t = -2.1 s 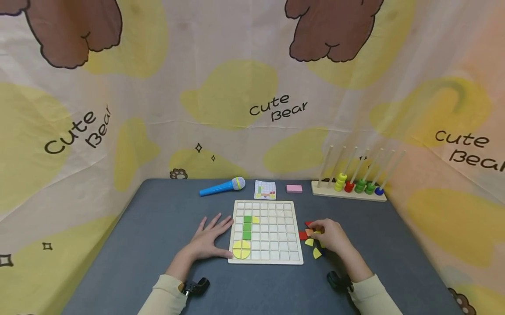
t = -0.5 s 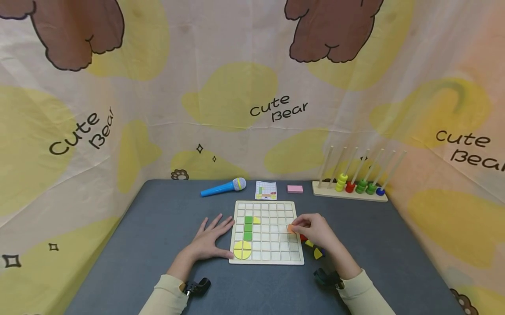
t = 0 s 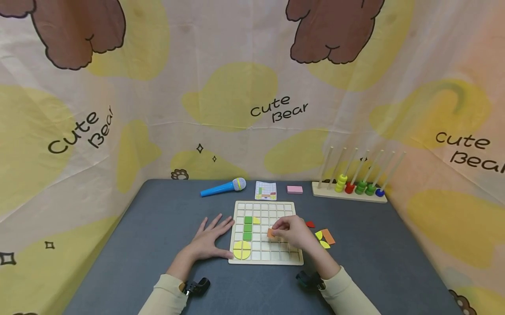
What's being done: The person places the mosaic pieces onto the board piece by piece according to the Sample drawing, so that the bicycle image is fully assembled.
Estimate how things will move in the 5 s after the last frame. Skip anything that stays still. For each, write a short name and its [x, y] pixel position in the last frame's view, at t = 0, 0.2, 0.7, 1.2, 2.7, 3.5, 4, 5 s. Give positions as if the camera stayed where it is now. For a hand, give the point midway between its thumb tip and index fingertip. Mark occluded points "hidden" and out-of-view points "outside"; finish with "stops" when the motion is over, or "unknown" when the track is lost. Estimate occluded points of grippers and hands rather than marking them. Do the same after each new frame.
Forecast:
orange square tile: [271, 233] [265, 235] [257, 242] stops
orange square tile: [326, 233] [326, 233] [326, 233] [326, 233] [326, 233] [326, 233] [326, 234] [314, 229]
right hand: [269, 233] [263, 235] [254, 242] [252, 245] [293, 224] [320, 227] [325, 233] [311, 230]

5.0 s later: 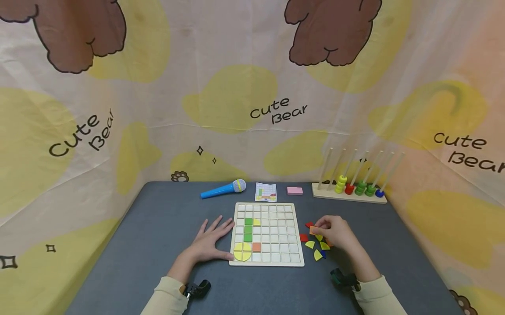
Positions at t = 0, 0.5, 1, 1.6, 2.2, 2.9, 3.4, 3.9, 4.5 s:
orange square tile: [314, 230] [296, 232] [278, 239] [267, 246] stops
right hand: [311, 230] [293, 231] [276, 239] [265, 246] [262, 247] [277, 239] [297, 234] [316, 234] [324, 241]

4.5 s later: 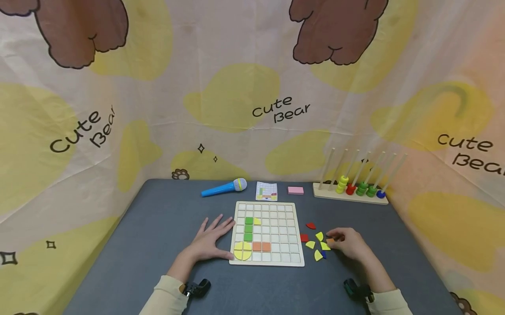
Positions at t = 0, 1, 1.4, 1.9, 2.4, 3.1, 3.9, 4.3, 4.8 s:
orange square tile: [331, 242] [313, 234] [295, 238] [280, 244] [275, 246] stops
right hand: [325, 241] [309, 234] [292, 238] [277, 245] [272, 246] [281, 238] [304, 225] stops

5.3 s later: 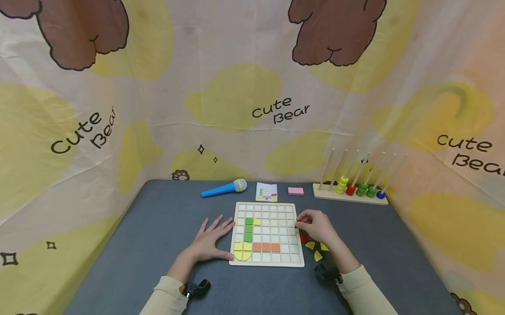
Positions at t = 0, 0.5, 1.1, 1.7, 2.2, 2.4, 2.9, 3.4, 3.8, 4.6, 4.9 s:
red quarter-circle tile: [297, 226] [285, 235] stops
red square tile: [304, 239] [304, 239] [304, 239] [304, 239] [304, 239] [304, 239] [304, 237] [299, 231] [293, 236] stops
right hand: [294, 224] [282, 233] [280, 238] [281, 237] [297, 230] [300, 234] [301, 239] [296, 233] [290, 235] [293, 234] [301, 234]

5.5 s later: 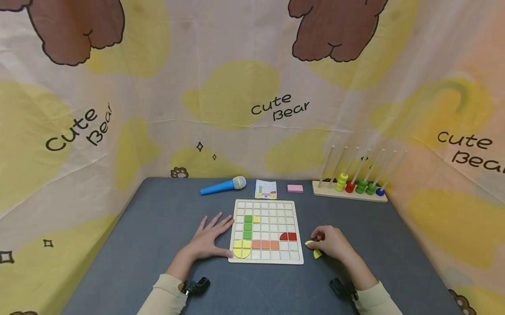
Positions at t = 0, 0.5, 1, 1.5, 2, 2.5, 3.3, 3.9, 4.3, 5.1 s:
yellow quarter-circle tile: [309, 242] [307, 236] [294, 233] [285, 242] [285, 245] stops
yellow quarter-circle tile: [320, 232] [320, 232] [320, 232] [320, 232] [320, 232] [320, 232] [319, 233] [318, 233] [316, 232] [299, 236]
right hand: [307, 244] [306, 238] [292, 232] [283, 241] [281, 245] [284, 242] [310, 232] [318, 235] [315, 236] [298, 236]

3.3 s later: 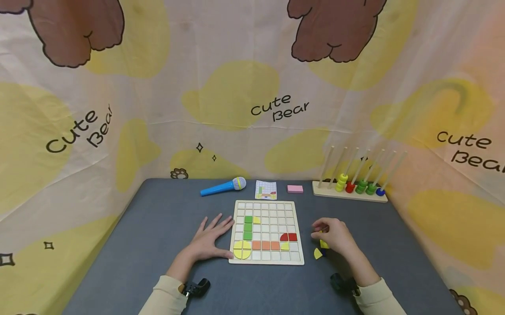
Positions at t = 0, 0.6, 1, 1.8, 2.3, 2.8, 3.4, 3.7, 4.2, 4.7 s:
yellow quarter-circle tile: [319, 233] [318, 233] [317, 232] [300, 236] [293, 244] stops
right hand: [310, 232] [318, 235] [315, 236] [298, 237] [291, 243] [291, 245] [293, 244] [303, 241] [321, 243] [320, 244]

